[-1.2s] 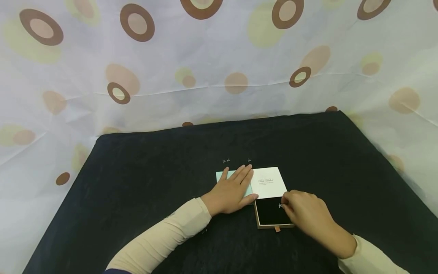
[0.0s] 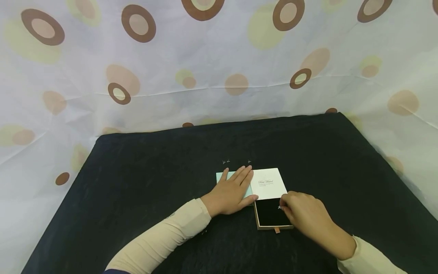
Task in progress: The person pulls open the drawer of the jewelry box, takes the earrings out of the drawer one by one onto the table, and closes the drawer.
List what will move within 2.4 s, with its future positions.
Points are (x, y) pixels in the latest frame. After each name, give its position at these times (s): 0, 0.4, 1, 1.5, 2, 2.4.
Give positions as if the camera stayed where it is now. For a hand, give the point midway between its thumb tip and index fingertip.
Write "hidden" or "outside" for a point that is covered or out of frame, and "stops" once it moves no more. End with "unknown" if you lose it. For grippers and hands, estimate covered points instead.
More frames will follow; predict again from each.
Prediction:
small silver earring: (279, 207) (280, 207) (278, 205) (276, 182) (266, 163) (255, 158)
right hand: (286, 206) (286, 206) (283, 203) (281, 182) (272, 162) (260, 157)

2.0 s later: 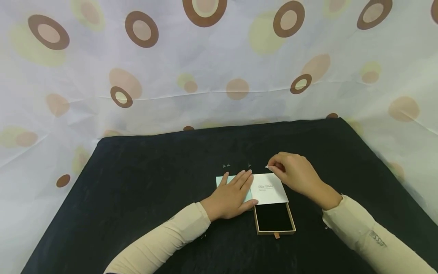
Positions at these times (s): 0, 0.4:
small silver earring: (266, 167) (255, 162)
right hand: (272, 167) (261, 161)

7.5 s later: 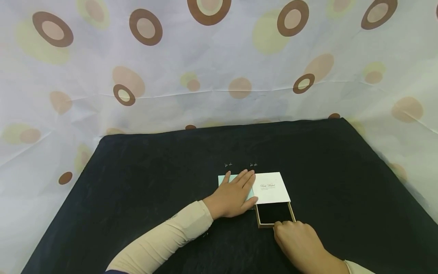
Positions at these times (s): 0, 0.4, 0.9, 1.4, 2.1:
black-lined jewelry box drawer with pull tab: (275, 212) (275, 209) (274, 207) (268, 206) (267, 207)
right hand: (285, 231) (282, 225) (281, 219) (278, 211) (278, 210)

